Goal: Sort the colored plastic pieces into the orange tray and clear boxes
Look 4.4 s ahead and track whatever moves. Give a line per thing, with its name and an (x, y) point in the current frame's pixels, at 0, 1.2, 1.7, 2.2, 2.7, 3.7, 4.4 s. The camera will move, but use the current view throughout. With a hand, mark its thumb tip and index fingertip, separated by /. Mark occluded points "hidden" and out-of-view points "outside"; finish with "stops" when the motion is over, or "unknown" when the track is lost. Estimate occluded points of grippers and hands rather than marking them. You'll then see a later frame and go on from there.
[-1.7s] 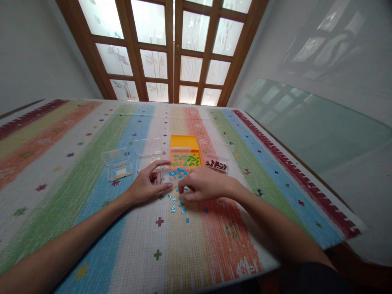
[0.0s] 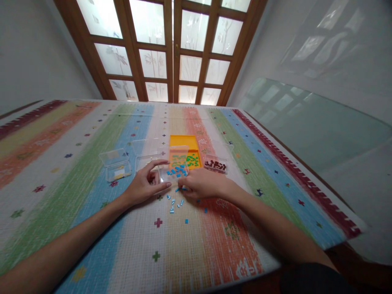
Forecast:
right hand: (186, 192)/(182, 191) (188, 190)/(186, 192) (190, 192)/(187, 192) (191, 192)/(189, 193) (182, 187)/(182, 184) (184, 170)/(182, 171) (185, 173)/(182, 173)

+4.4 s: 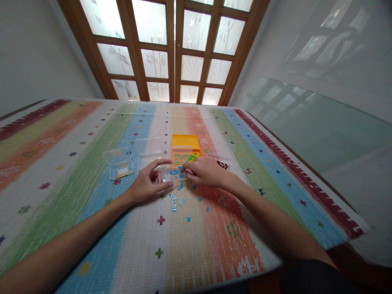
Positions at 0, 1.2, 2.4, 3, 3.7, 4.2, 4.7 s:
right hand: (187, 172)/(184, 172) (188, 185)/(189, 187) (178, 177)/(176, 176) (185, 194)/(184, 193) (187, 200)/(186, 199) (189, 196)/(188, 200) (185, 201)/(186, 198)

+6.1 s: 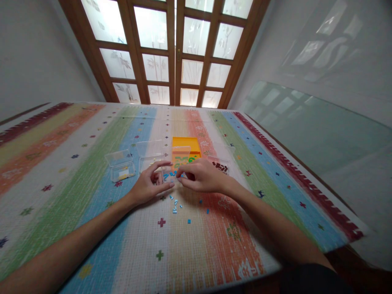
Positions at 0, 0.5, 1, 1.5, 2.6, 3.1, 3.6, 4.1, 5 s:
right hand: (181, 180)/(178, 182) (177, 197)/(168, 199) (175, 197)/(172, 195) (180, 176)/(176, 173) (185, 169)/(183, 170) (183, 208)/(178, 204) (179, 207)/(178, 207) (180, 204)/(180, 205) (179, 214)/(181, 206)

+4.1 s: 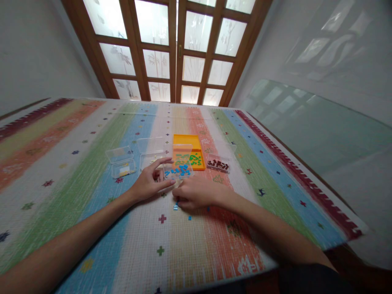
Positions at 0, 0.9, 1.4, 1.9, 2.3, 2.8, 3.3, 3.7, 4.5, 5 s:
right hand: (181, 201)/(181, 202) (180, 211)/(182, 203) (179, 208)/(181, 204) (179, 210)/(177, 213) (179, 211)/(178, 214) (182, 209)/(183, 212) (182, 205)/(176, 208) (181, 204)/(176, 207) (182, 205)/(181, 208) (181, 206)/(180, 209)

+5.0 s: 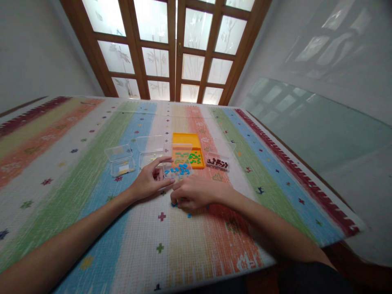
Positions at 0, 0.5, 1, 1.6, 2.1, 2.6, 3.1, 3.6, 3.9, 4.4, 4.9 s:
right hand: (180, 204)/(180, 207) (175, 214)/(171, 205) (176, 205)/(176, 208) (171, 197)/(170, 198) (174, 192)/(174, 193) (176, 195)/(176, 197) (175, 194)/(174, 196) (178, 170)/(176, 170) (175, 171)/(173, 172) (176, 170)/(172, 167) (174, 202)/(175, 206)

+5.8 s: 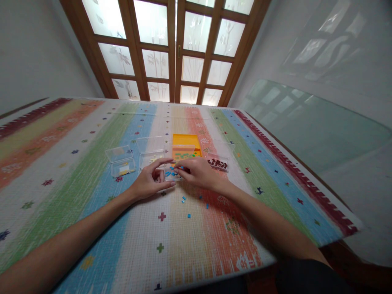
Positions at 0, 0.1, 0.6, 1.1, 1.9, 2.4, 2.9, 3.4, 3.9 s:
left hand: (175, 184)/(174, 162) (175, 183)/(173, 162) (175, 181)/(173, 161) (175, 181)/(173, 161) (175, 182)/(174, 161) (175, 183)/(174, 161) (174, 183)/(174, 161) (173, 178)/(170, 155) (173, 178)/(171, 157)
right hand: (176, 169)/(176, 173) (177, 170)/(175, 172) (187, 200)/(182, 204) (188, 198)/(181, 205) (184, 175)/(177, 175) (180, 170)/(176, 170) (183, 168)/(181, 168) (202, 181)/(202, 183) (209, 211)/(201, 198)

